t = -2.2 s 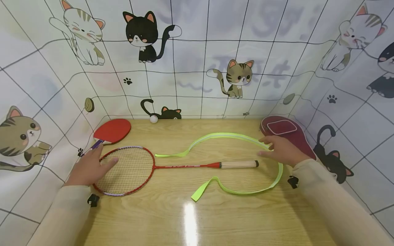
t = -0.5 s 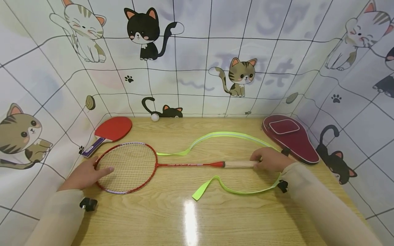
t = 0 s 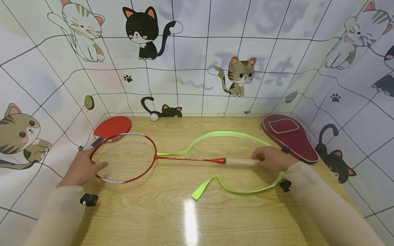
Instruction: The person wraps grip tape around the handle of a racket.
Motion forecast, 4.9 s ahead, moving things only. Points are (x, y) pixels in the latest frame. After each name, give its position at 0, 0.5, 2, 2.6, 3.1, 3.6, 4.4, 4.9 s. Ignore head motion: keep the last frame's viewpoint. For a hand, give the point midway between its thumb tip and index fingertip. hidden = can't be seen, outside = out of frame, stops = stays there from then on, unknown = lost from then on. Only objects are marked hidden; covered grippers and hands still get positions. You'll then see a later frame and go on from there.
red badminton racket: (168, 158) (166, 153) (166, 135) (161, 132) (159, 130) (155, 132) (147, 134) (146, 135)
left hand: (104, 156) (103, 147) (105, 133) (103, 132) (119, 135) (159, 139) (185, 152) (184, 155)
right hand: (255, 164) (248, 162) (241, 161) (232, 161) (227, 163) (224, 167) (218, 174) (215, 178)

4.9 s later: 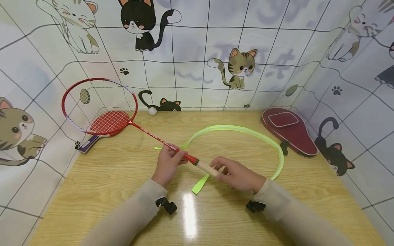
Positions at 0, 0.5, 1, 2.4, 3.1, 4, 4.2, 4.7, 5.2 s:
right hand: (215, 173) (216, 173) (214, 172) (221, 144) (212, 138) (195, 158) stops

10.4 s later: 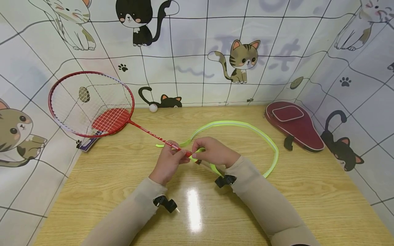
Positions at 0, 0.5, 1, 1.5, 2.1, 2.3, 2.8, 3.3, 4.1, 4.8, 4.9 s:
right hand: (195, 156) (203, 152) (208, 146) (209, 145) (196, 153) (193, 154) (194, 155) (195, 154) (199, 154) stops

